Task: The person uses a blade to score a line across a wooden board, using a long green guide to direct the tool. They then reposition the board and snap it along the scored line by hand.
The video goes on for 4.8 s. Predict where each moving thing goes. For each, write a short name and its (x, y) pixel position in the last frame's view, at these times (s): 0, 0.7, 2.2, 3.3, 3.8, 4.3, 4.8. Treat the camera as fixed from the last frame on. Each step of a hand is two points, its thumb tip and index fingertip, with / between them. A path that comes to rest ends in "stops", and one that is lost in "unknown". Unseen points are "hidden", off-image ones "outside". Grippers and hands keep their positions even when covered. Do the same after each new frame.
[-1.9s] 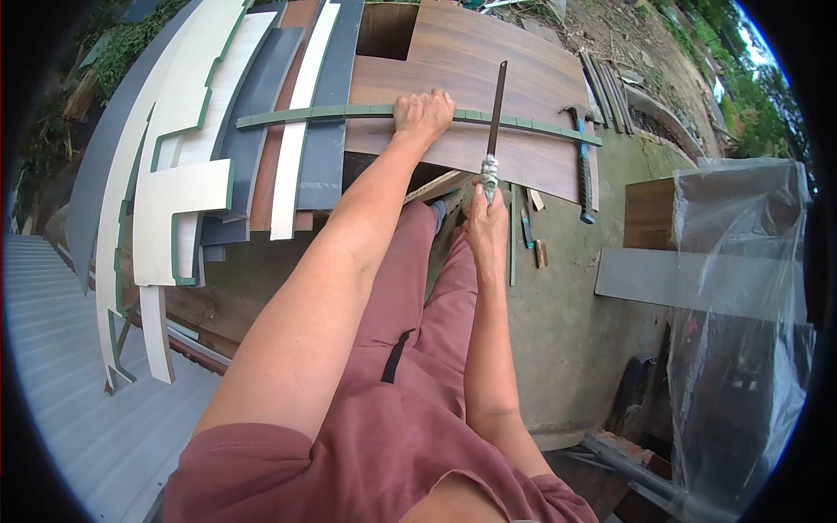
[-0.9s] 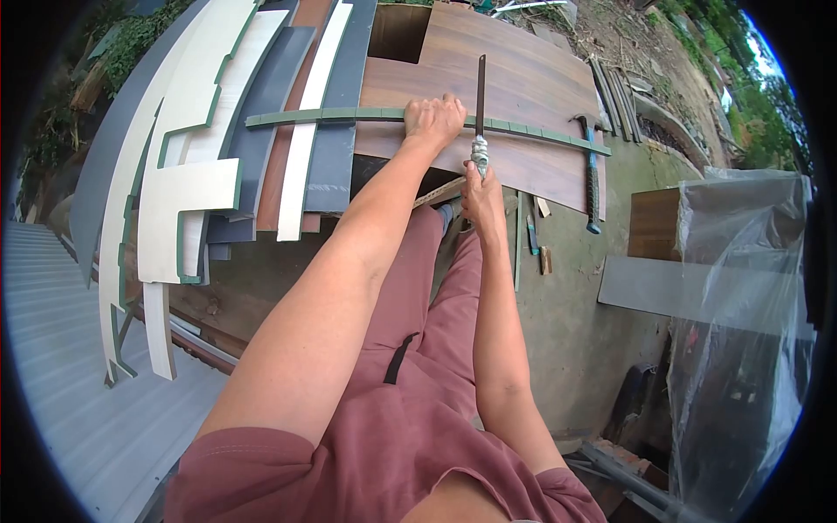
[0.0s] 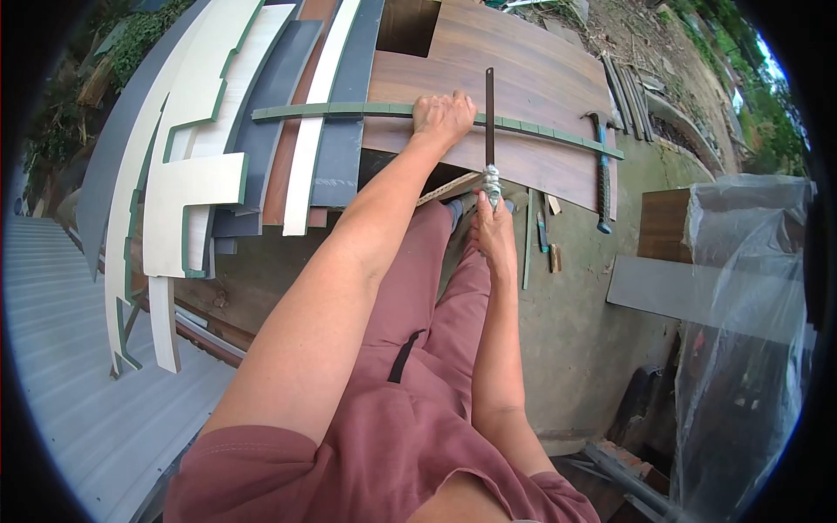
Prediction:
saw blade with wrapped handle: (490, 153) (490, 131) (483, 189) (489, 171) (484, 186) (488, 173) (491, 144)
right hand: (482, 192)/(474, 193) (478, 167)/(474, 168) (471, 235)/(470, 237) (482, 216)/(481, 220) (473, 233)/(474, 237) (480, 215)/(483, 216) (484, 187)/(486, 195)

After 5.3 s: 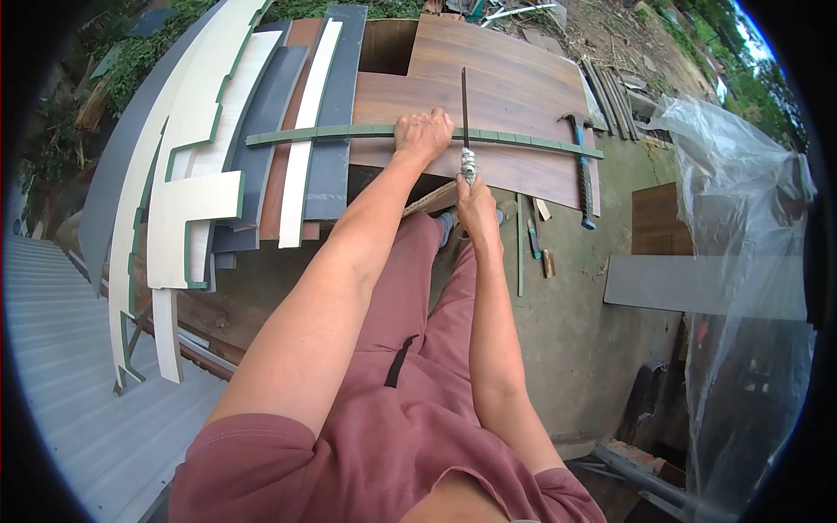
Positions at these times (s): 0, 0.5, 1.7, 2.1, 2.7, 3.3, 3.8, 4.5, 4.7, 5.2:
saw blade with wrapped handle: (467, 140) (467, 147) (466, 144) (468, 175) (468, 167) (468, 163) (466, 195) (467, 154) (467, 170) (468, 152)
right hand: (462, 179)/(465, 184) (462, 186)/(465, 192) (460, 181)/(465, 188) (461, 217)/(462, 219) (465, 206)/(465, 210) (463, 200)/(465, 204) (460, 238)/(462, 238) (462, 196)/(464, 202) (459, 212)/(464, 215) (462, 191)/(466, 197)

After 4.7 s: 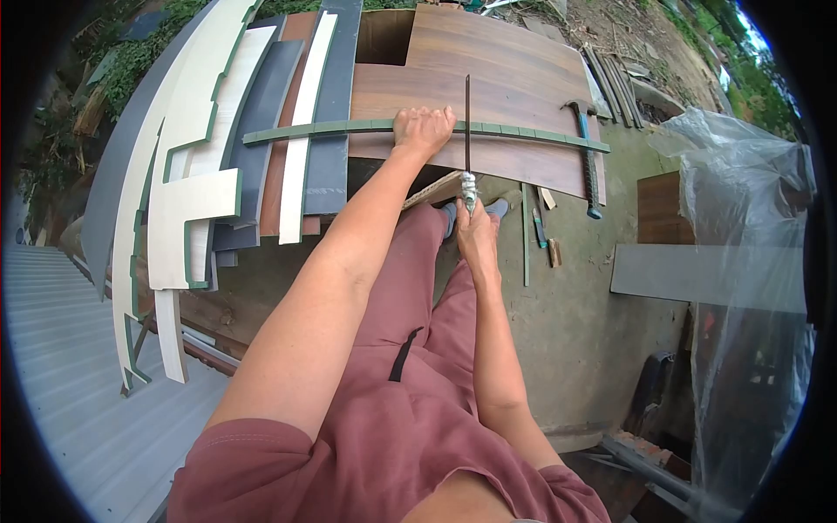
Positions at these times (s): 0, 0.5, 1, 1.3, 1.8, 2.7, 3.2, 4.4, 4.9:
saw blade with wrapped handle: (468, 160) (469, 141) (469, 140) (465, 197) (468, 162) (471, 178) (467, 198) (465, 195) (473, 174)
right hand: (462, 203)/(467, 206) (463, 181)/(468, 187) (464, 180)/(467, 182) (458, 239)/(461, 236) (461, 204)/(464, 208) (466, 221)/(469, 226) (460, 243)/(462, 242) (456, 243)/(460, 237) (472, 218)/(474, 222)

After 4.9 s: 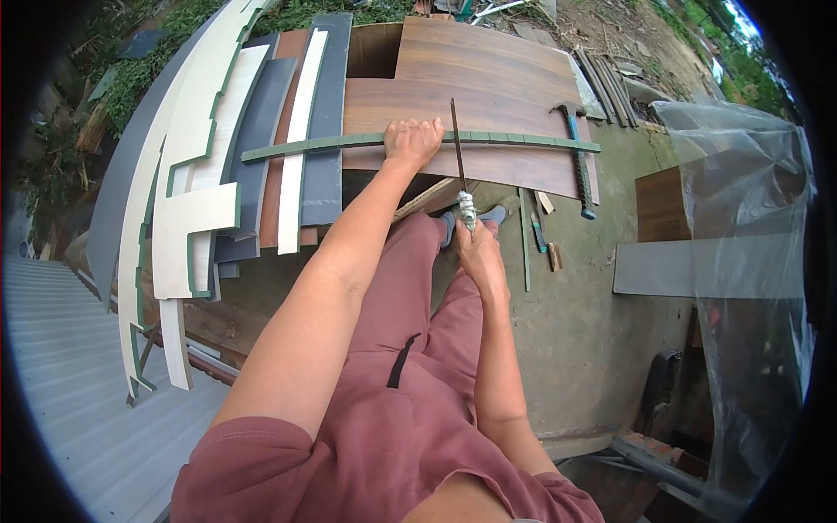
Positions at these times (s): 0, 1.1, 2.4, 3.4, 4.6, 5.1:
saw blade with wrapped handle: (462, 180) (456, 193) (459, 186) (456, 185) (457, 166) (457, 149)
right hand: (462, 223)/(465, 227) (454, 236)/(457, 239) (455, 228)/(457, 230) (452, 231)/(456, 232) (452, 207)/(457, 210) (454, 188)/(460, 191)

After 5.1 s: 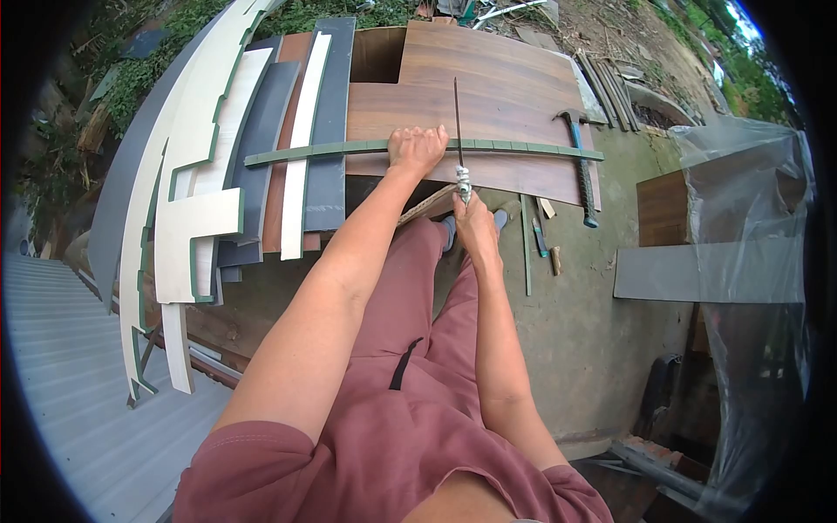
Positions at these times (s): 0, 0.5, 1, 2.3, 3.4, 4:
saw blade with wrapped handle: (460, 156) (461, 156) (463, 174) (462, 155) (461, 144) (461, 148)
right hand: (457, 195)/(463, 198) (459, 195)/(464, 199) (462, 215)/(465, 216) (459, 198)/(463, 199) (457, 185)/(461, 195) (456, 186)/(460, 197)

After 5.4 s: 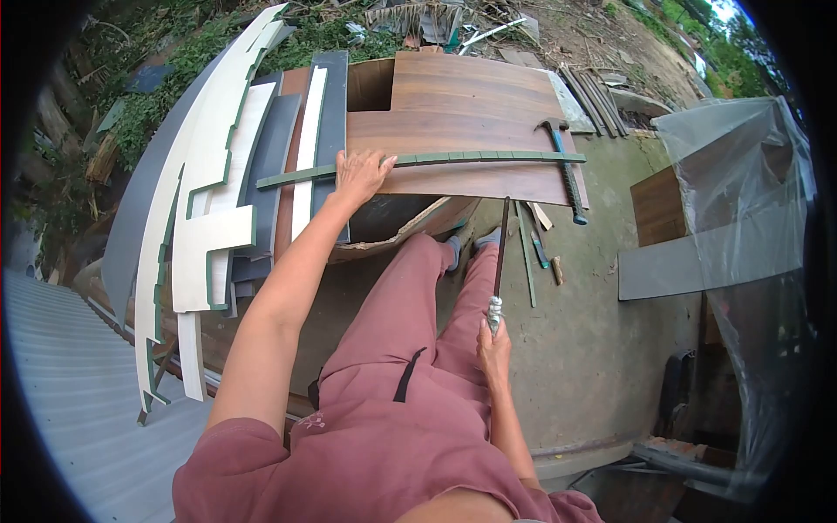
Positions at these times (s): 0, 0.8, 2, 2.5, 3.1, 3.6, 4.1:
saw blade with wrapped handle: (498, 281) (459, 204) (444, 166) (452, 189) (459, 185) (462, 198) (461, 216)
long green notched strip: (411, 160) (431, 158) (428, 160) (432, 160) (467, 158) stops
left hand: (391, 156)/(379, 157) (420, 147)/(405, 161) (416, 148)/(405, 162) (416, 151)/(403, 167) (425, 150)/(403, 158) unknown
right hand: (482, 322)/(487, 315) (462, 247)/(471, 233) (447, 203)/(454, 202) (458, 230)/(463, 224) (455, 209)/(464, 210) (458, 225)/(466, 227) (458, 247)/(467, 244)

